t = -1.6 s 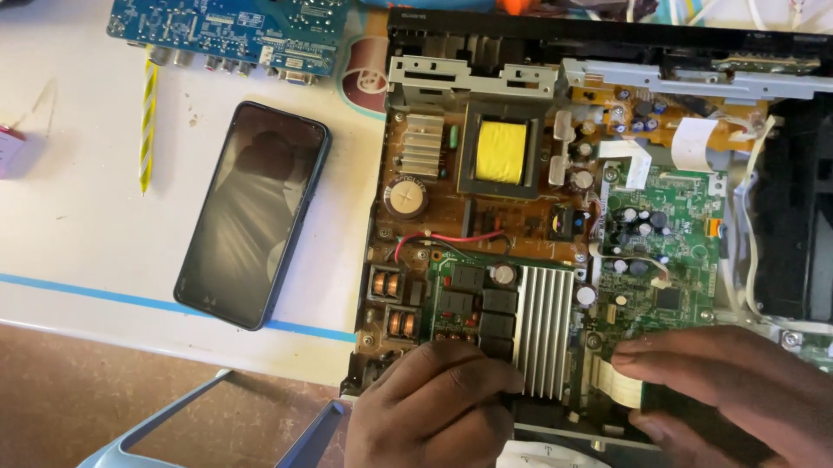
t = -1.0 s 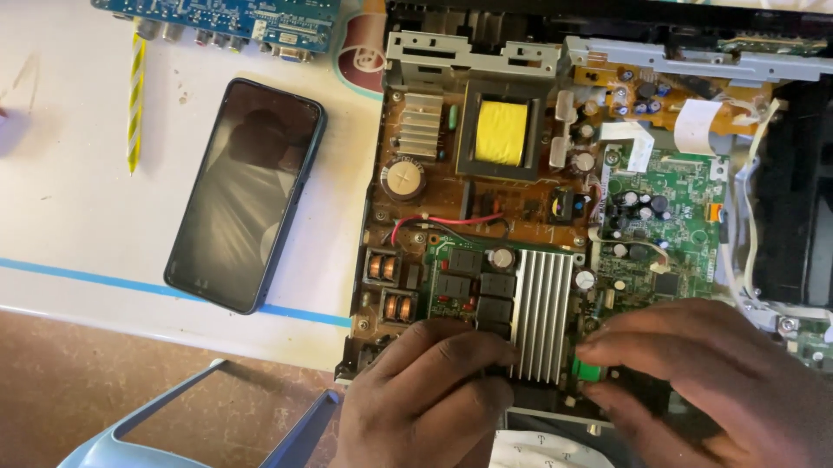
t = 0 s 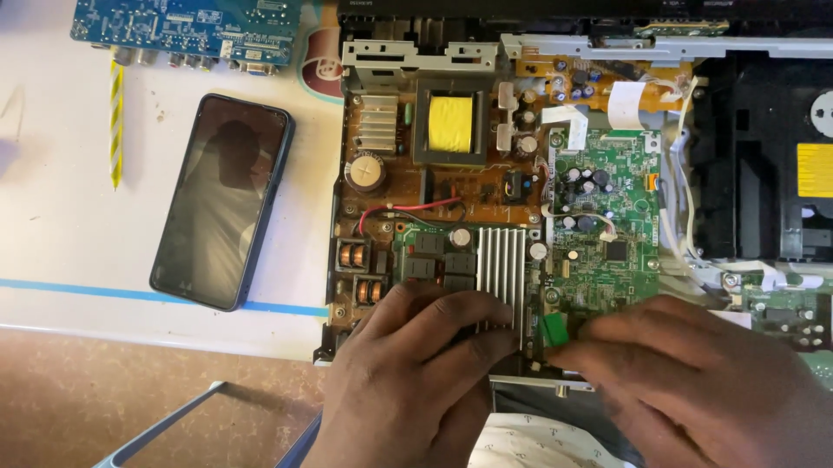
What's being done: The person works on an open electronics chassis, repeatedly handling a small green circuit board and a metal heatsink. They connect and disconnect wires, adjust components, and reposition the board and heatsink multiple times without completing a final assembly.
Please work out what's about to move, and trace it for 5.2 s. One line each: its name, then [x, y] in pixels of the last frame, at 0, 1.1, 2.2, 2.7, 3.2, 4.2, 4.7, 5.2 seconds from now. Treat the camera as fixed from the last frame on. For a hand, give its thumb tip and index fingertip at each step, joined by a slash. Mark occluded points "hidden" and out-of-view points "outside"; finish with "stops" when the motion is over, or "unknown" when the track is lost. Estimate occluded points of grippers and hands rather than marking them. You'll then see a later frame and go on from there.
white ribbon cable with green tab: [554, 329] [538, 329] [550, 329] hidden hidden [564, 333] [565, 328] [603, 330]
left hand: [480, 357]/[519, 341] [468, 335]/[494, 335] [508, 361]/[523, 367] [538, 356]/[564, 379] [525, 347]/[560, 378] [528, 333]/[543, 333] [536, 344]/[542, 335] [542, 335]/[546, 304]
right hand: [592, 396]/[557, 369] [580, 378]/[571, 387] [601, 377]/[557, 360] [624, 371]/[582, 359] [632, 366]/[595, 355] [594, 368]/[560, 349] [611, 365]/[565, 350] [600, 347]/[564, 329]

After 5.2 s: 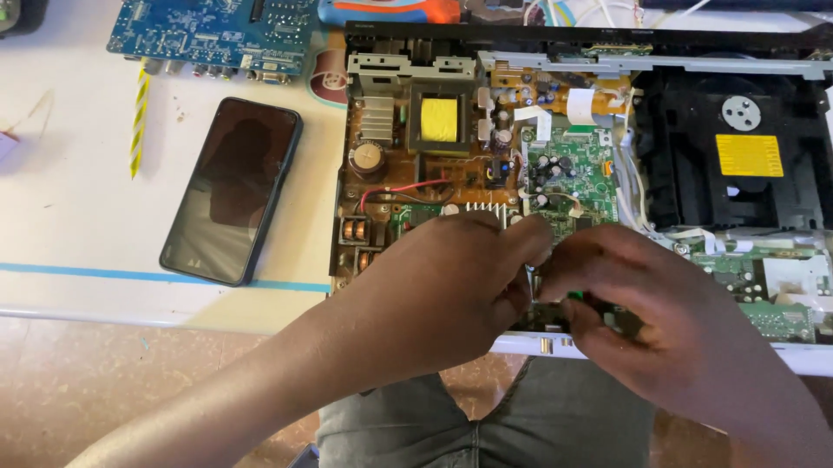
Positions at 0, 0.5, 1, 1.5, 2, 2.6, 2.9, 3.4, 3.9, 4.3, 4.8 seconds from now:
white ribbon cable with green tab: [573, 295] [567, 301] [562, 307] [557, 313] [564, 306] [559, 304] [556, 303] [557, 305] [558, 310] [548, 301] [548, 305]
left hand: [519, 295]/[521, 265] [463, 305]/[475, 294] [495, 350]/[511, 342] [454, 338]/[502, 329] [479, 338]/[503, 345] [419, 310]/[471, 301] [444, 307]/[485, 309] [463, 334]/[502, 339] [466, 335]/[498, 349] [472, 335]/[504, 343] [507, 322]/[499, 338]
right hand: [571, 311]/[539, 298] [535, 319]/[517, 310] [534, 328]/[519, 331] [533, 332]/[516, 331] [521, 326]/[510, 331] [531, 338]/[509, 332] [547, 322]/[529, 319] [527, 323]/[516, 332] [527, 330]/[509, 324] [591, 311]/[555, 276] [651, 297]/[625, 293]

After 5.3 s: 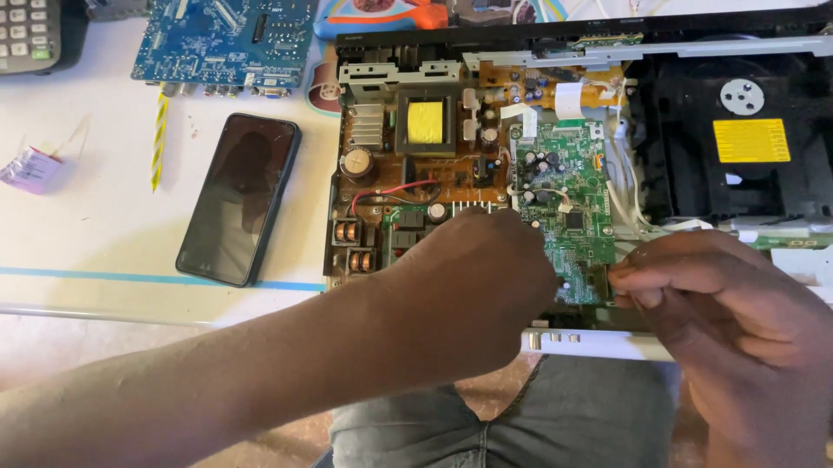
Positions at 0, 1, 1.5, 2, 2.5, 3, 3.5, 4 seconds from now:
left hand: [491, 298]/[486, 316] [498, 286]/[488, 306] [502, 308]/[487, 319] [487, 298]/[489, 319] [483, 295]/[483, 316] [477, 297]/[499, 322] [490, 285]/[487, 308] [474, 281]/[506, 321]
right hand: [639, 281]/[618, 275] [641, 303]/[608, 289] [647, 305]/[608, 290] [646, 304]/[604, 290] [644, 311]/[605, 289] [646, 309]/[603, 291] [645, 308]/[606, 295] [649, 304]/[607, 299]

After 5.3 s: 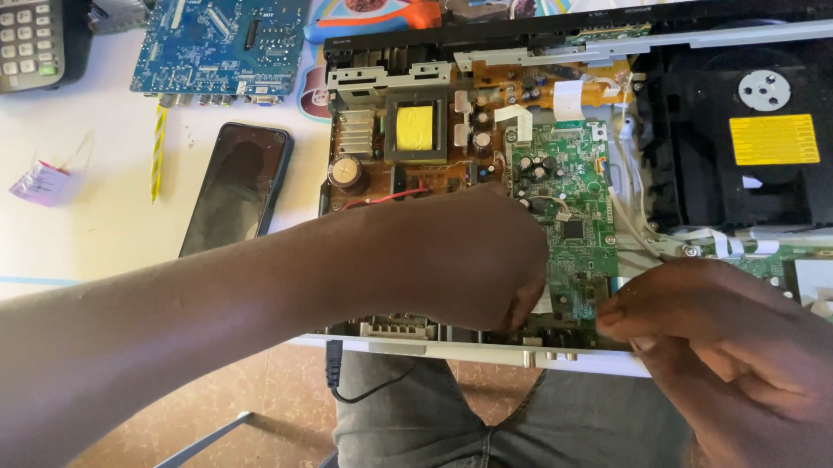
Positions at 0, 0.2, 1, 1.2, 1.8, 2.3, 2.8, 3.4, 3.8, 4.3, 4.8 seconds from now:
white ribbon cable with green tab: [543, 303] [547, 299] [544, 300] [542, 299] [526, 294] [532, 290] [524, 291] [515, 292] [517, 289] [504, 294] [517, 289]
left hand: [482, 290]/[486, 332] [476, 293]/[497, 336] [492, 284]/[500, 309] [487, 286]/[492, 311] [484, 287]/[477, 309] [414, 285]/[436, 267] [397, 279]/[422, 269] [400, 290]/[428, 283] [409, 296]/[431, 281] [408, 292]/[435, 284] [409, 290]/[438, 285]
right hand: [647, 325]/[604, 307] [643, 325]/[602, 314] [645, 328]/[608, 314] [640, 334]/[603, 319] [616, 350]/[575, 347] [554, 325]/[515, 316] [508, 325]/[497, 325] [519, 328]/[495, 316] [521, 322]/[510, 316] [509, 331]/[492, 329] [536, 322]/[500, 320]

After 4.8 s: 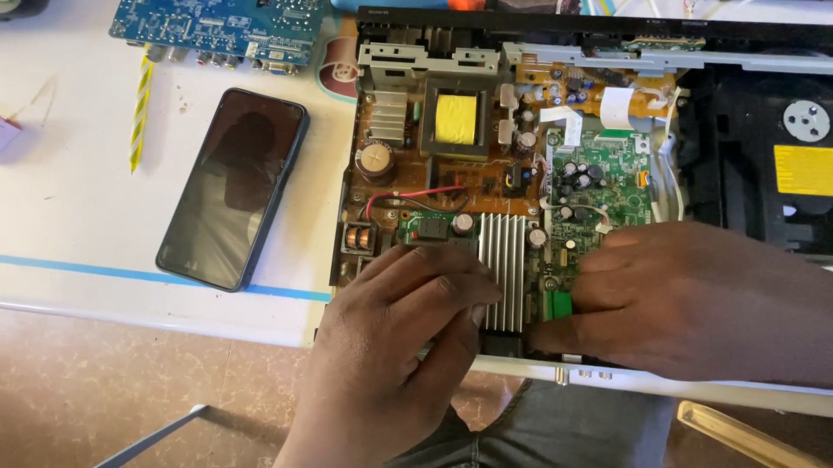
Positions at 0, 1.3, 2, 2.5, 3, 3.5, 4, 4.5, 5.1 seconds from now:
white ribbon cable with green tab: [558, 304] [556, 302] [544, 307] [540, 302] [550, 308] stops
right hand: [576, 340]/[534, 334] [542, 344]/[564, 342] [549, 343]/[536, 347] [549, 333]/[524, 345] [605, 350]/[539, 336] outside/[536, 336] [554, 330]/[553, 293] [557, 329]/[541, 300] [547, 327]/[547, 290]

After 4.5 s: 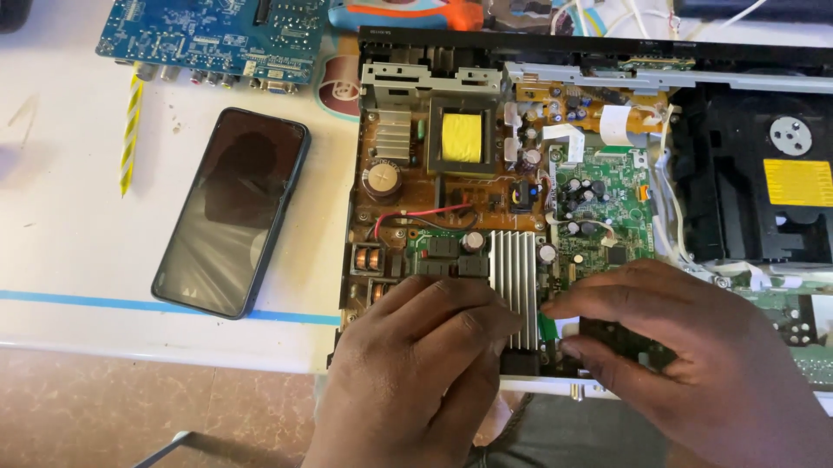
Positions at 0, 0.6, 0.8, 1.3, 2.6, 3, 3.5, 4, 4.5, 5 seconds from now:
left hand: [496, 337]/[520, 325] [495, 345]/[521, 330] [503, 350]/[523, 328] [500, 350]/[525, 329] [496, 344]/[524, 332] [498, 347]/[528, 334] [499, 346]/[531, 338] [504, 350]/[534, 338] [505, 357]/[535, 339] [495, 347]/[525, 346]
right hand: [568, 347]/[550, 318] [558, 345]/[556, 307] [559, 341]/[560, 319] [563, 342]/[568, 309] [565, 345]/[558, 317] [575, 348]/[563, 327] [569, 346]/[563, 324] [556, 348]/[552, 316] [578, 329]/[556, 321] [554, 330]/[551, 332]

